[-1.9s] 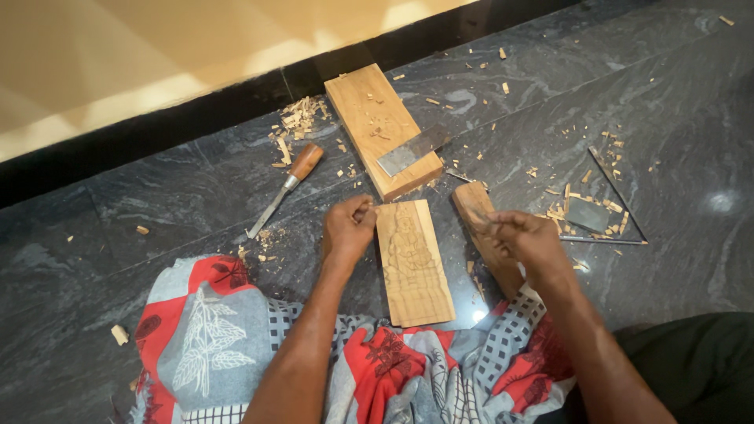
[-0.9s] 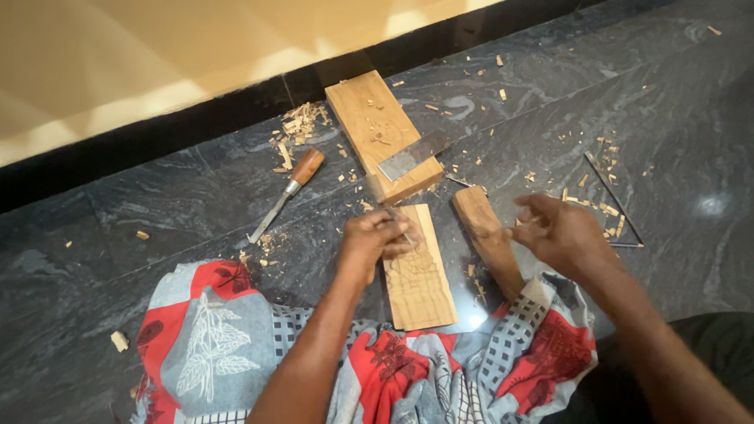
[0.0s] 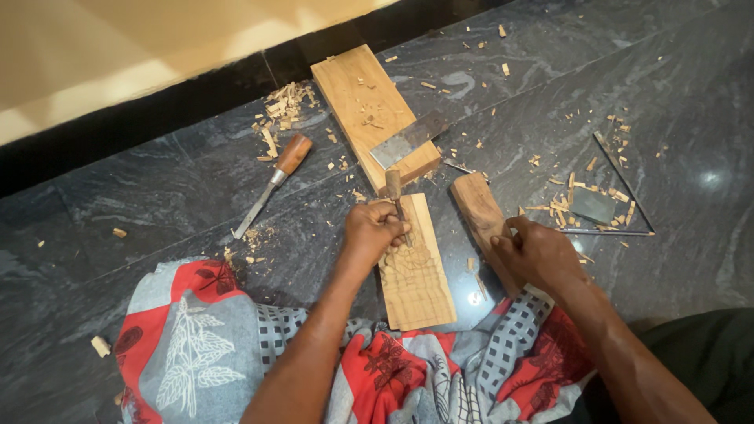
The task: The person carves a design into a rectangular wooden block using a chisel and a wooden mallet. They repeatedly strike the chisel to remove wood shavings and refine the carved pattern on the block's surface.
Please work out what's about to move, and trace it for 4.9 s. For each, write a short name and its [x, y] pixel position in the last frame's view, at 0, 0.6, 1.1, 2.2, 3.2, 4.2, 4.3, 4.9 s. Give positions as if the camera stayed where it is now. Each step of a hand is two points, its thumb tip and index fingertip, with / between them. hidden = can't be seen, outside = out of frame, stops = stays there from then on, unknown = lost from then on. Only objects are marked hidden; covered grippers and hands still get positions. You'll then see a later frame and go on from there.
small wooden-handled carving chisel: [397, 201] [398, 203] [401, 202] [398, 203] [412, 210] [414, 231] [368, 198] [384, 203]
wooden block mallet: [488, 230] [486, 230] [499, 149] [439, 120] [439, 161] [498, 166] [527, 177] [541, 194]
left hand: [405, 223]/[404, 225] [407, 225]/[406, 226] [408, 227]/[406, 227] [408, 224]/[406, 226] [414, 229]/[409, 227] [416, 239]/[419, 227] [393, 216]/[392, 211] [398, 221]/[399, 221]
right hand: [497, 239]/[509, 238] [487, 264]/[509, 222] [518, 198]/[531, 150] [480, 162]/[474, 105] [484, 165]/[465, 124] [521, 205]/[530, 147] [538, 220]/[554, 163] [533, 232]/[535, 212]

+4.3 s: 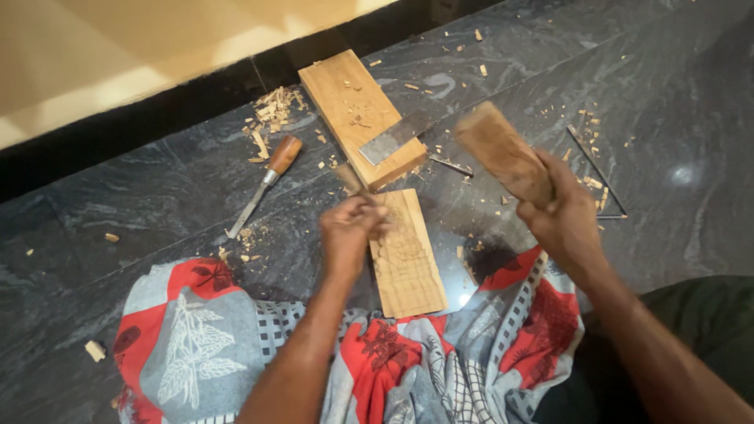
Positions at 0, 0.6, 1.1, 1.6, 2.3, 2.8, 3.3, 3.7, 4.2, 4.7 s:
small wooden-handled carving chisel: [360, 193] [375, 199] [388, 200] [393, 201] [401, 203] [404, 205] [387, 196] [395, 202] [404, 202] [406, 204]
wooden block mallet: [509, 159] [526, 179] [518, 181] [512, 175] [441, 150] [443, 156] [513, 169] [517, 169] [485, 151] [463, 157]
left hand: [385, 209]/[384, 205] [390, 216]/[391, 216] [394, 220]/[395, 219] [394, 218]/[400, 218] [400, 225]/[399, 227] [403, 226]/[394, 231] [395, 219]/[398, 216] [395, 223]/[395, 226] [400, 226]/[398, 229] [400, 227]/[404, 228]
right hand: [521, 206]/[533, 152] [518, 220]/[518, 201] [510, 224]/[514, 201] [508, 224]/[516, 198] [484, 165]/[464, 126] [483, 172]/[463, 130] [517, 217]/[530, 176] [514, 220]/[532, 172] [493, 202]/[509, 148] [492, 199]/[489, 144]

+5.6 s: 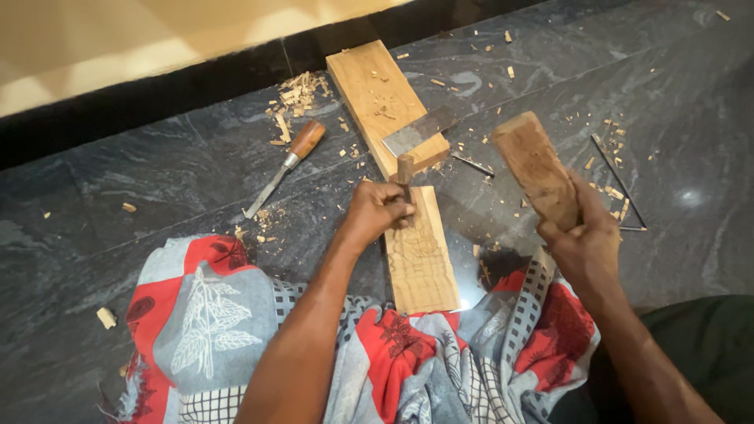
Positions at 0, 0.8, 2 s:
wooden block mallet: [540, 173] [502, 137] [489, 149]
right hand: [544, 220]/[564, 171] [515, 189]/[530, 129] [503, 198]/[515, 136]

